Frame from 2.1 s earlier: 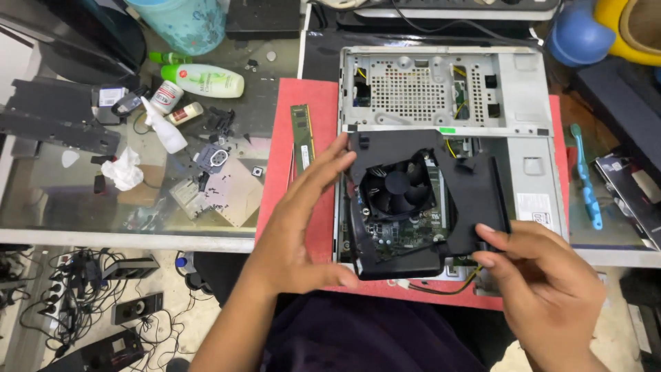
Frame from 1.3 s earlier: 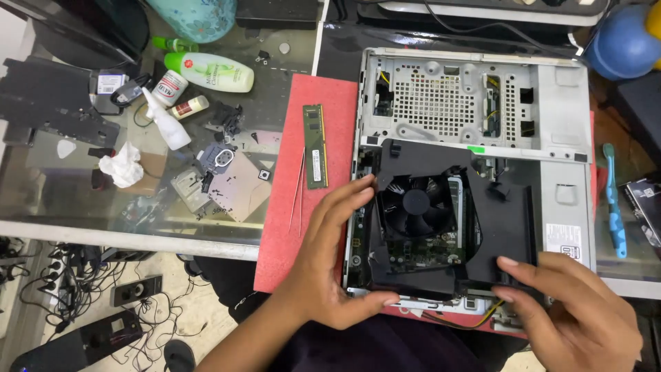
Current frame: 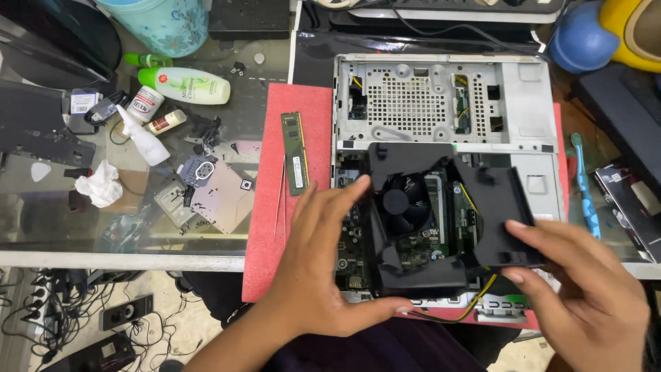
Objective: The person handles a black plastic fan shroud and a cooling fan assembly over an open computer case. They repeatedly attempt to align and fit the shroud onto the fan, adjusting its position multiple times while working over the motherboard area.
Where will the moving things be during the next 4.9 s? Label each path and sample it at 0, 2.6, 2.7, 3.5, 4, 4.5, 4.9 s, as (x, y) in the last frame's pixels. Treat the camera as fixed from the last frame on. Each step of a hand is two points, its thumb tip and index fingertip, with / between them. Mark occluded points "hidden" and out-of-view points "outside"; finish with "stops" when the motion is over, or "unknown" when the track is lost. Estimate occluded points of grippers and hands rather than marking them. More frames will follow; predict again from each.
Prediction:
black plastic fan shroud: (452, 219) (490, 264) (472, 252) (433, 229) (443, 222) (444, 227) (437, 227)
yellow and black power cable: (485, 287) (505, 258) (501, 269) (449, 299) (519, 257) stops
left hand: (406, 308)/(364, 183) (435, 146)/(457, 140) (436, 144)/(454, 136) (445, 166)/(460, 120) (392, 222)/(366, 151) (373, 232)/(354, 164) (364, 225)/(353, 163)
right hand: (509, 268)/(523, 222) (571, 333)/(574, 305) (546, 322)/(550, 298) (490, 278)/(498, 263) (501, 271)/(509, 253) (508, 267)/(515, 227) (495, 276)/(511, 221)

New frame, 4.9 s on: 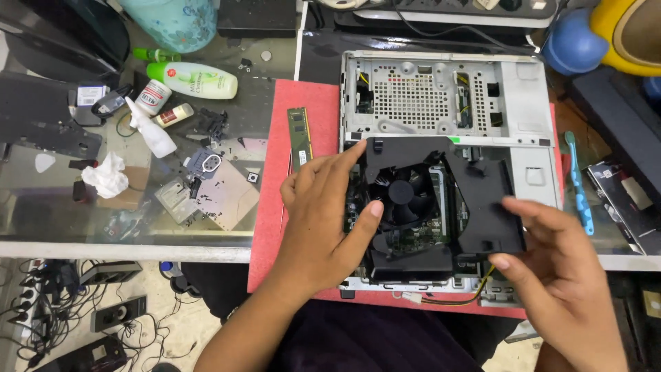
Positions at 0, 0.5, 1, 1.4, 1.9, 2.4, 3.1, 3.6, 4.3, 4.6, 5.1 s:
black plastic fan shroud: (444, 209) (432, 205) (438, 204) (440, 203) (431, 206) (417, 208) (389, 276) (450, 221) (430, 218) (431, 219) (418, 215)
left hand: (376, 202)/(364, 146) (369, 196)/(367, 148) (371, 198)/(370, 152) (382, 188)/(377, 148) (380, 140)/(396, 95) (328, 166)/(333, 113) (409, 194)/(460, 141) (377, 227)/(388, 135) (394, 253)/(375, 159) (392, 249)/(379, 160) (382, 245)/(371, 164)
right hand: (499, 258)/(514, 205) (477, 276)/(507, 227) (497, 271)/(491, 262) (497, 273)/(501, 272) (575, 265)/(573, 244) (468, 316)/(491, 237) (483, 291)/(469, 237) (476, 291)/(493, 257) (437, 287)/(449, 257) (458, 289)/(481, 233) (470, 295)/(486, 202)

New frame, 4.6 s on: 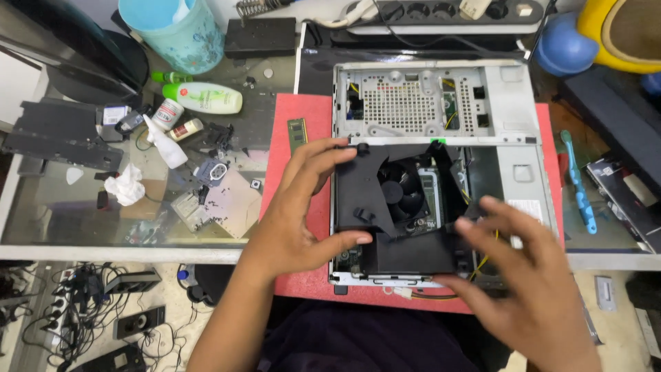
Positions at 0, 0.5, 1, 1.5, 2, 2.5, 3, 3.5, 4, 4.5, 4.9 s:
black plastic fan shroud: (408, 210) (399, 208) (411, 206) (404, 208) (391, 209) (388, 222) (400, 221) (395, 227) (398, 232) (397, 228) (396, 219)
left hand: (369, 237)/(353, 155) (360, 234)/(347, 159) (370, 232)/(360, 172) (360, 227)/(341, 161) (357, 227)/(332, 164) (352, 218)/(334, 157) (361, 219)/(341, 157) (360, 220)/(340, 162) (359, 218)/(341, 162) (357, 222)/(324, 134) (353, 235)/(315, 144)
right hand: (443, 281)/(458, 223) (458, 288)/(468, 196) (472, 297)/(491, 196) (457, 288)/(488, 212) (449, 302)/(470, 232) (445, 312)/(463, 231) (454, 314)/(474, 234) (454, 323)/(471, 239) (461, 325)/(476, 245) (460, 319)/(479, 243) (467, 315)/(482, 240)

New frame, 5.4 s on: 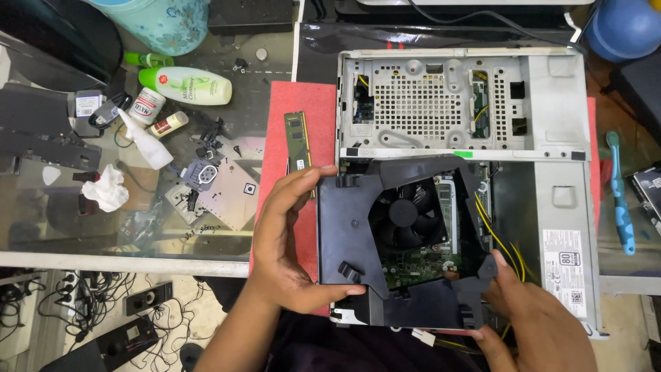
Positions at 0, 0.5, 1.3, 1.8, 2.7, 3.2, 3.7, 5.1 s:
black plastic fan shroud: (405, 242) (413, 246) (394, 237) (404, 242) (544, 357) (443, 261) (439, 239) (431, 253)
left hand: (360, 292)/(313, 175) (366, 292)/(319, 168) (363, 265)/(329, 151) (375, 284)/(327, 165) outside/(241, 199) (360, 279)/(302, 175) (367, 265)/(311, 171) (350, 245)/(319, 176)
right hand: (474, 327)/(499, 249) (483, 325)/(510, 261) (439, 324)/(468, 252) (460, 318)/(484, 250) (557, 237)/(496, 163) (555, 126)/(498, 115) (479, 304)/(521, 180) (481, 327)/(523, 195)

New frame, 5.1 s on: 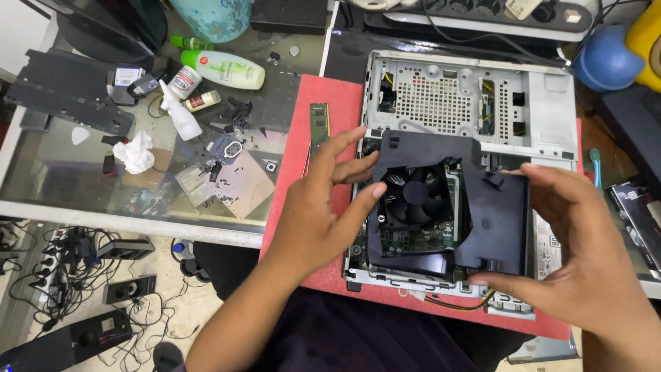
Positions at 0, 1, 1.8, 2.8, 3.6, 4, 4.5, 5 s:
left hand: (381, 192)/(361, 132) (376, 182)/(369, 143) (389, 265)/(370, 170) (395, 258)/(376, 175) (400, 181)/(383, 143) (412, 177)/(397, 137) (403, 181)/(389, 145) (399, 185)/(384, 146)
right hand: (482, 284)/(525, 165) (474, 275)/(509, 158) (460, 289)/(518, 187) (465, 284)/(472, 217) (456, 238)/(467, 158) (469, 209)/(463, 150) (455, 204)/(451, 164) (446, 205)/(448, 165)

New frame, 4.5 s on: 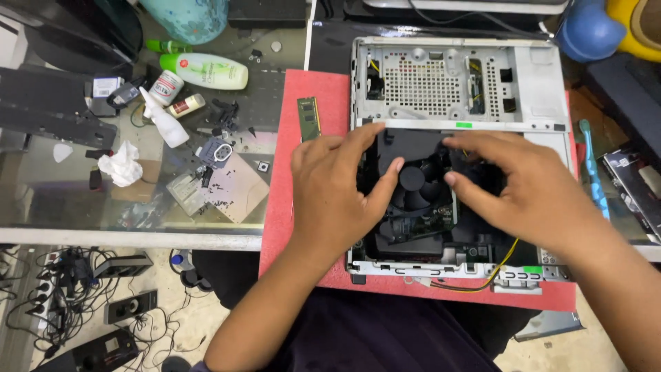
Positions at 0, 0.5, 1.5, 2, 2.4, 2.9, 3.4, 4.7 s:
black plastic fan shroud: (439, 194) (439, 196) (433, 193) (431, 188) (423, 203) (422, 202) (422, 200) (407, 206)
left hand: (397, 165)/(381, 129) (394, 169)/(375, 131) (333, 171)/(339, 138) (366, 210)/(369, 167) (400, 251)/(380, 188) (395, 239)/(373, 211) (385, 236)/(375, 229) (383, 250)/(367, 205)
right hand: (452, 183)/(445, 144) (443, 185)/(441, 145) (458, 254)/(454, 155) (451, 259)/(439, 164) (385, 200)/(388, 179) (381, 199)/(380, 177) (380, 193)/(389, 185) (382, 203)/(392, 188)

